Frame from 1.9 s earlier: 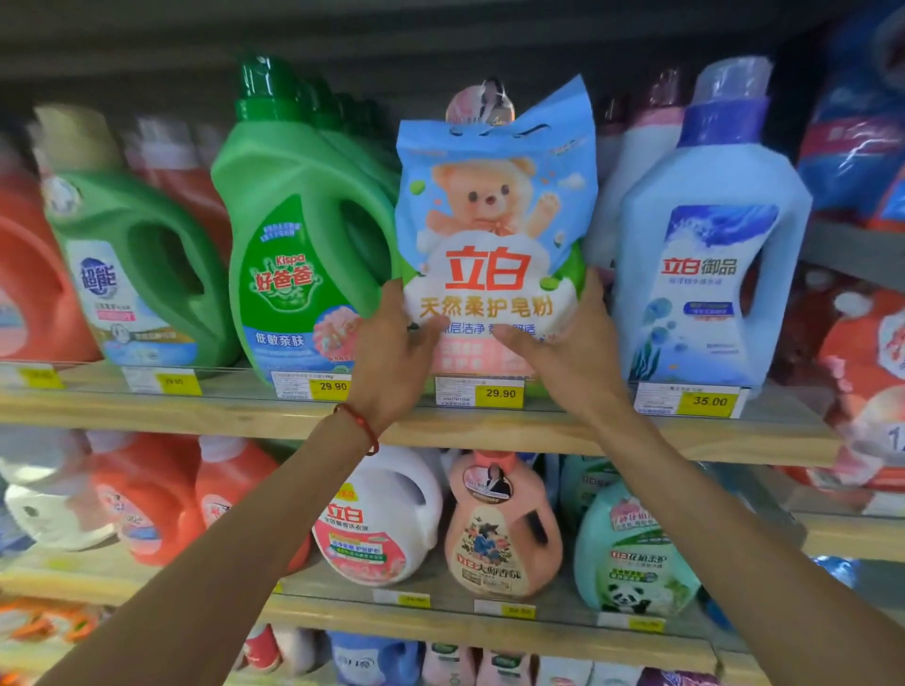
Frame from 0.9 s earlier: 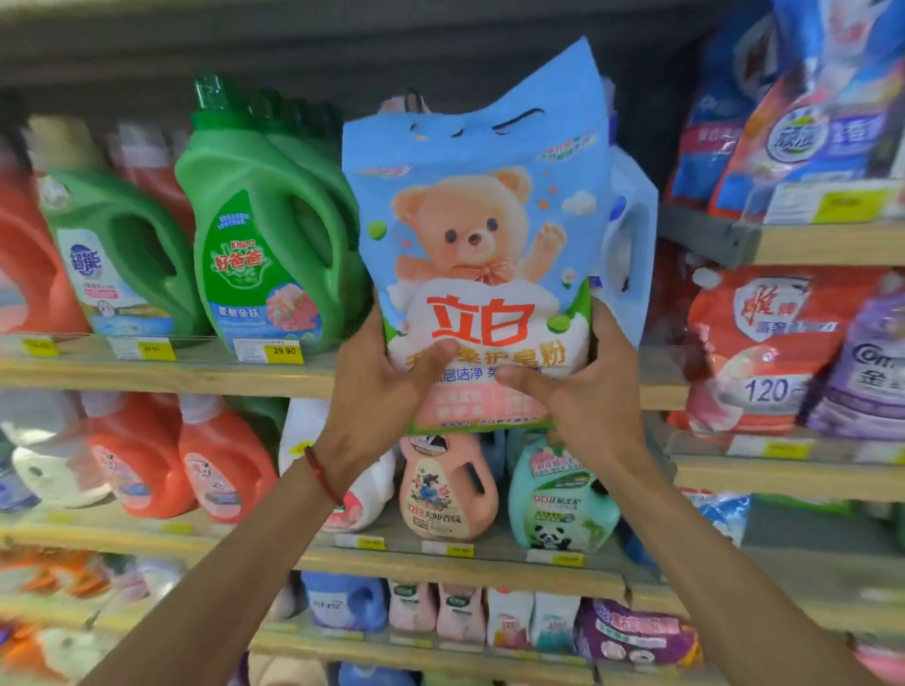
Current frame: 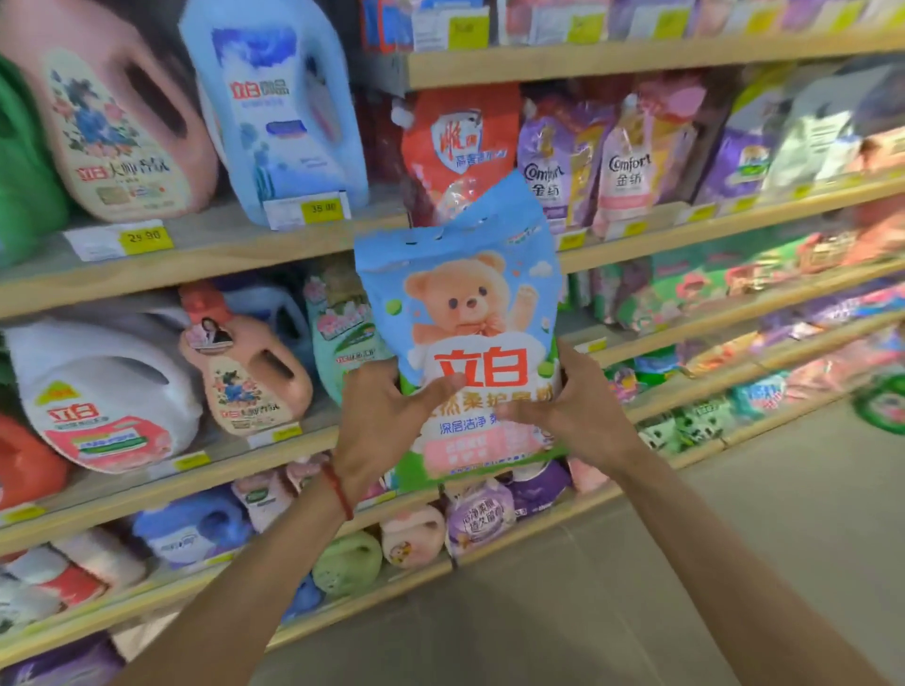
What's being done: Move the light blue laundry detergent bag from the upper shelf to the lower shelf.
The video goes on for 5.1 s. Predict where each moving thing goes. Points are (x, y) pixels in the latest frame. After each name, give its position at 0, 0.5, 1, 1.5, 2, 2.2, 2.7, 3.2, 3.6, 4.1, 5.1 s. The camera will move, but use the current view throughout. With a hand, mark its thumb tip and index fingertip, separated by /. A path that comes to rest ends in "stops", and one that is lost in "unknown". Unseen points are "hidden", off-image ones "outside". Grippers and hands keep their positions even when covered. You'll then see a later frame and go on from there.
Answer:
light blue detergent bag with teddy bear: (467, 339) (610, 341) (600, 359) (583, 346) (569, 323) (568, 320) (560, 315) (551, 318) stops
left hand: (459, 375)/(441, 396) (633, 376)/(629, 376) (612, 364)/(602, 362) (589, 339)/(575, 343) (575, 346)/(560, 318) (569, 331)/(551, 311) (559, 303)/(545, 296) (545, 315)/(540, 305) (543, 317)/(537, 309) (548, 335)/(530, 322) (492, 361)/(458, 344)
right hand: (498, 408)/(511, 358) (661, 401)/(666, 355) (636, 383)/(638, 362) (613, 355)/(613, 345) (593, 312)/(594, 307) (592, 325)/(588, 312) (584, 318)/(585, 298) (573, 323)/(574, 301) (572, 320)/(575, 299) (597, 327)/(599, 312) (539, 345)/(526, 327)

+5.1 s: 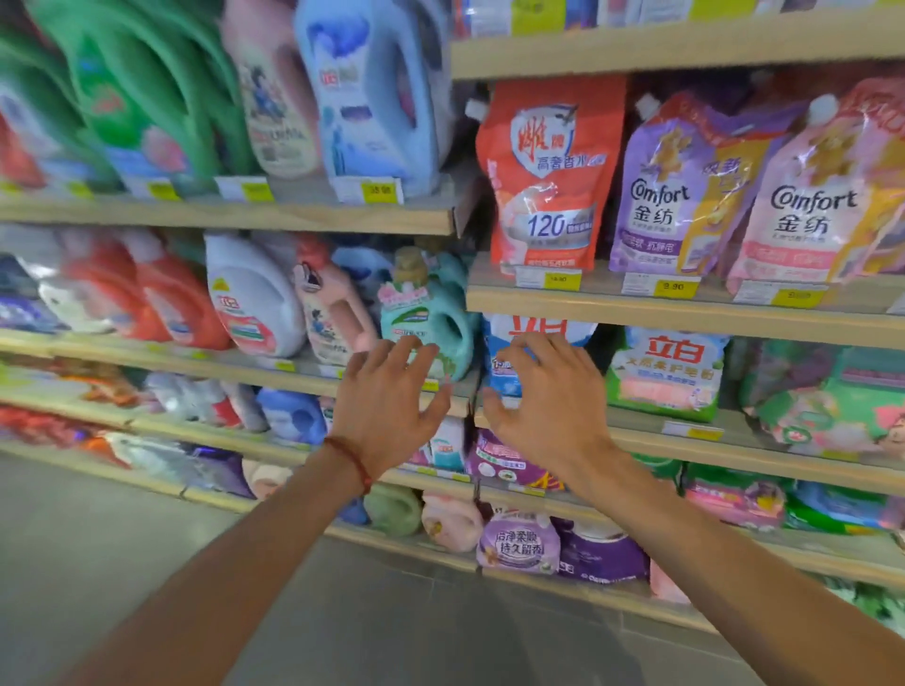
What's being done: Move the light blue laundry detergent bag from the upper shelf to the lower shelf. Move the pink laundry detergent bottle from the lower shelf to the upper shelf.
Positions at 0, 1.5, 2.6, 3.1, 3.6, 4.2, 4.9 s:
pink detergent bottle: (335, 307) (327, 310) (281, 298) (175, 221) (119, 75) (189, 41) (240, 82)
left hand: (443, 385)/(426, 355) (324, 326)/(312, 303) (282, 322)/(261, 288) (185, 246)/(172, 217) (107, 96)/(102, 73) (195, 71)/(177, 40) (222, 82)/(218, 71)
right hand: (494, 391)/(508, 366) (339, 309)/(361, 300) (316, 310)/(315, 289) (172, 216)/(214, 200) (172, 66)/(157, 58) (226, 31)/(222, 20) (275, 67)/(278, 37)

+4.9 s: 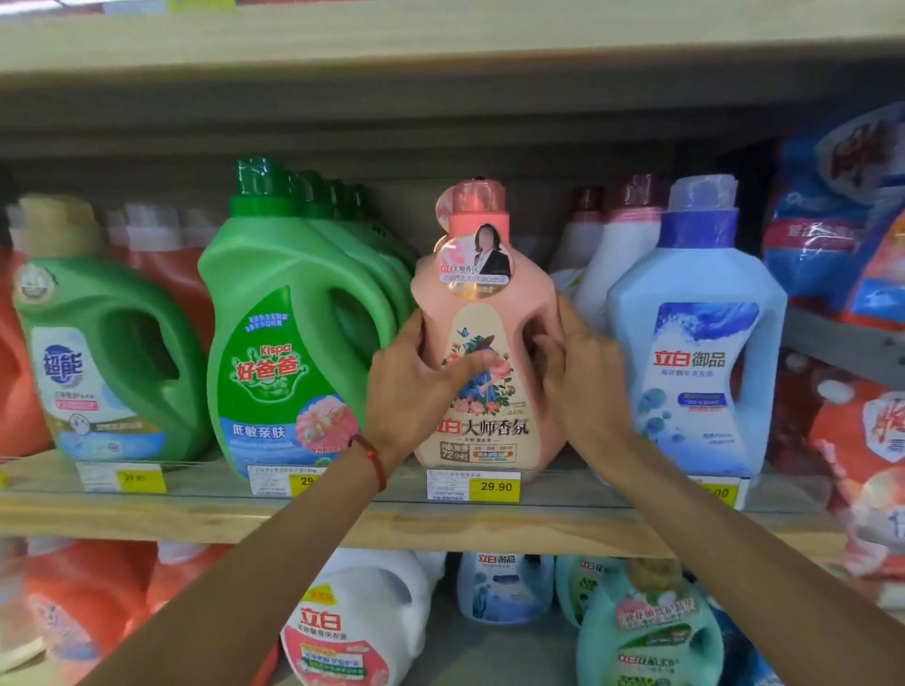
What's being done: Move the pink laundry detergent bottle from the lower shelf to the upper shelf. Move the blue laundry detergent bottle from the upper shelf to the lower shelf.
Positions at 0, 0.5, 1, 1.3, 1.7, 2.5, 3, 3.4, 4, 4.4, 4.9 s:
pink detergent bottle: (488, 344) (494, 383) stops
blue detergent bottle: (696, 347) (696, 347) (680, 356) (673, 349) (684, 346) (704, 367) (561, 642) (513, 668) (490, 616) (490, 622) (494, 614)
left hand: (495, 354)/(455, 330) (476, 386)/(452, 321) (665, 392)/(613, 338) (685, 382)/(633, 331) (683, 407)/(643, 335) (677, 480)/(616, 351) outside/(466, 618) outside/(438, 626) (468, 662)/(437, 590) (467, 668)/(445, 605) (473, 644)/(452, 616)
right hand: (541, 329)/(545, 295) (587, 385)/(579, 365) (758, 380)/(779, 332) (745, 375)/(760, 324) (763, 367)/(781, 323) (836, 440)/(866, 364) outside/(666, 636) outside/(593, 653) (554, 644)/(549, 609) (548, 656)/(544, 607) (549, 640)/(552, 591)

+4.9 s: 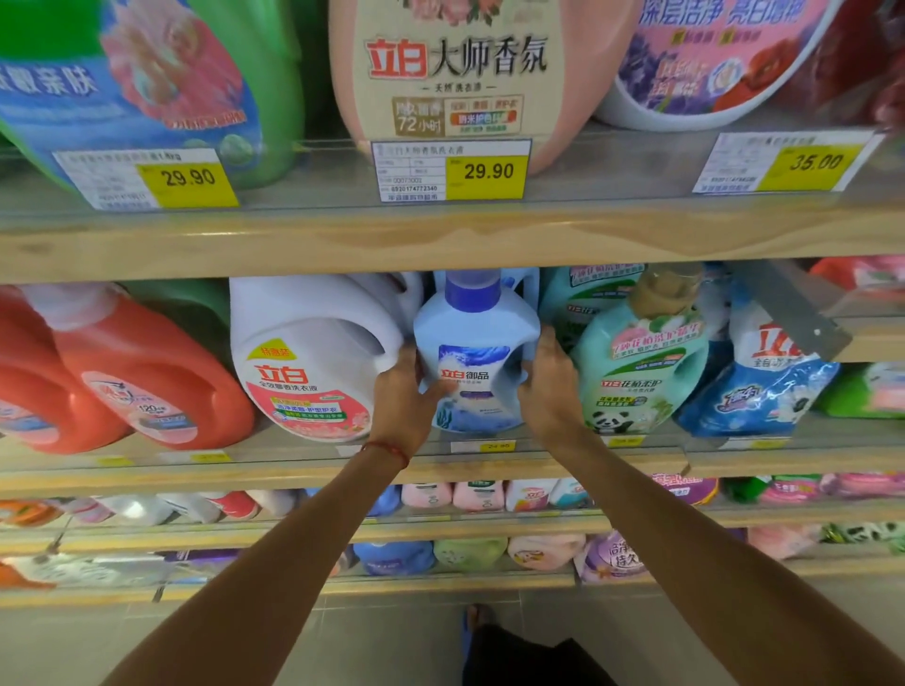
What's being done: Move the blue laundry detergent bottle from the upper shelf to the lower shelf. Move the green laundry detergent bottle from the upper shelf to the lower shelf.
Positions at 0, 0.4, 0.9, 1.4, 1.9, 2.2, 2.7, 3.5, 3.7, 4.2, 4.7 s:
left hand: (454, 383)/(430, 362) (457, 382)/(432, 358) (454, 388)/(434, 365) (403, 481)/(381, 440) (279, 612)/(235, 552) outside/(60, 619) outside outside outside outside unknown
right hand: (532, 374)/(537, 332) (532, 375)/(540, 335) (530, 379)/(542, 342) (483, 478)/(500, 446) (391, 593)/(418, 540) (228, 633)/(273, 564) outside outside outside outside unknown

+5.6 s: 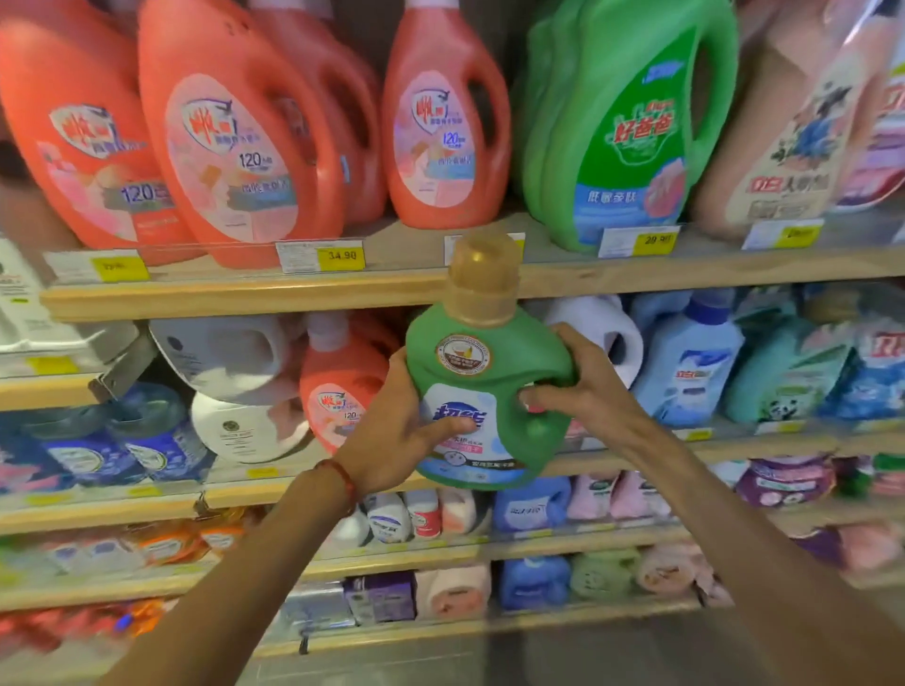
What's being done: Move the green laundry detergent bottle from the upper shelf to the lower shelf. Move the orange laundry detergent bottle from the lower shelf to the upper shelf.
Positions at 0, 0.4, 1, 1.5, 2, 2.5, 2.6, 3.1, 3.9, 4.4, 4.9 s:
green detergent bottle with gold cap: (488, 382) (538, 406) (541, 423) (541, 418) (571, 416) (573, 416) (574, 417) (573, 415) (576, 417) (559, 429) (503, 400)
orange detergent bottle: (463, 384) (463, 384) (463, 384) (463, 384) (463, 379) (461, 382) (459, 383) (441, 374) (450, 395) (436, 471) (381, 502)
left hand: (475, 418)/(431, 342) (533, 442)/(500, 384) (534, 455)/(508, 398) (532, 451)/(504, 399) (514, 401)/(504, 381) (505, 389)/(503, 386) (507, 381)/(500, 387) (466, 365)/(459, 383) (455, 358)/(446, 379) (457, 424)/(448, 454) (403, 444)/(394, 474)
right hand: (522, 399)/(530, 362) (561, 422)/(561, 373) (553, 437)/(560, 391) (552, 435)/(557, 388) (577, 426)/(590, 389) (580, 427)/(594, 391) (581, 428)/(594, 392) (579, 422)/(591, 388) (578, 429)/(587, 392) (548, 433)/(558, 395) (496, 416)/(512, 365)

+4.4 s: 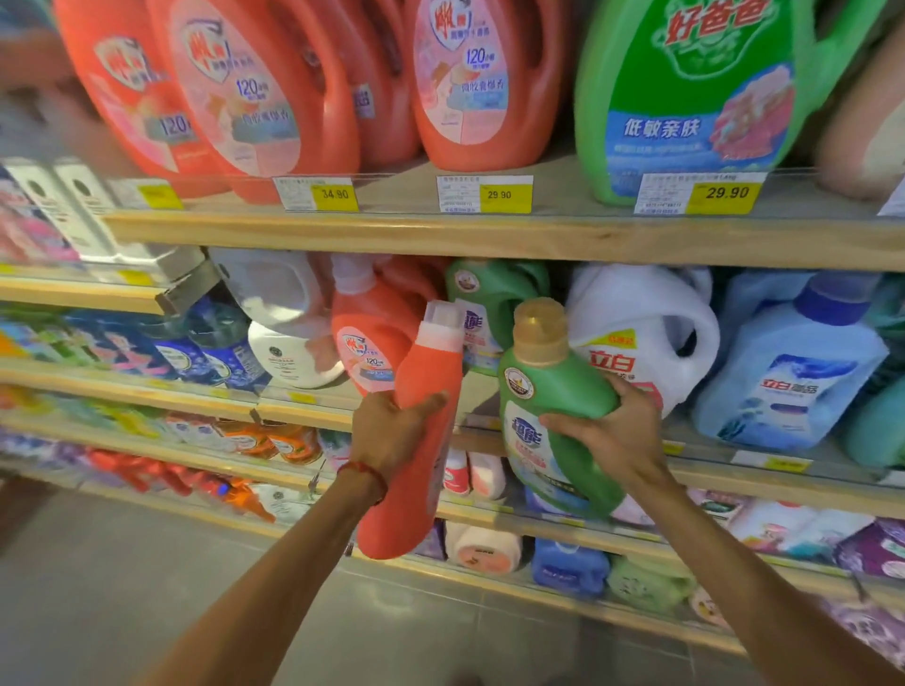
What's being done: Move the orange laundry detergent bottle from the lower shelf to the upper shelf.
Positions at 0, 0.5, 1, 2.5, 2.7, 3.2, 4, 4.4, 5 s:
green detergent bottle with gold cap: (559, 417) (492, 373) (457, 342) (481, 330) (481, 330) (481, 330) (481, 330) (481, 330) hidden
orange detergent bottle: (414, 431) (349, 449) (327, 411) (394, 403) (402, 403) (377, 429) (360, 497) (366, 514) (347, 309)
left hand: (441, 388)/(423, 418) (380, 398)/(371, 425) (355, 379)/(343, 398) (394, 392)/(403, 400) (406, 400)/(411, 399) (398, 404)/(400, 411) (391, 503)/(398, 460) (387, 506)/(386, 444) (359, 352)/(325, 264)
right hand: (541, 419)/(573, 379) (480, 388)/(518, 336) (443, 357)/(474, 305) (416, 419)/(414, 405) (413, 440)/(414, 405) (391, 430)/(406, 407) (420, 505)/(435, 464) (436, 470)/(463, 448) (471, 227)/(485, 195)

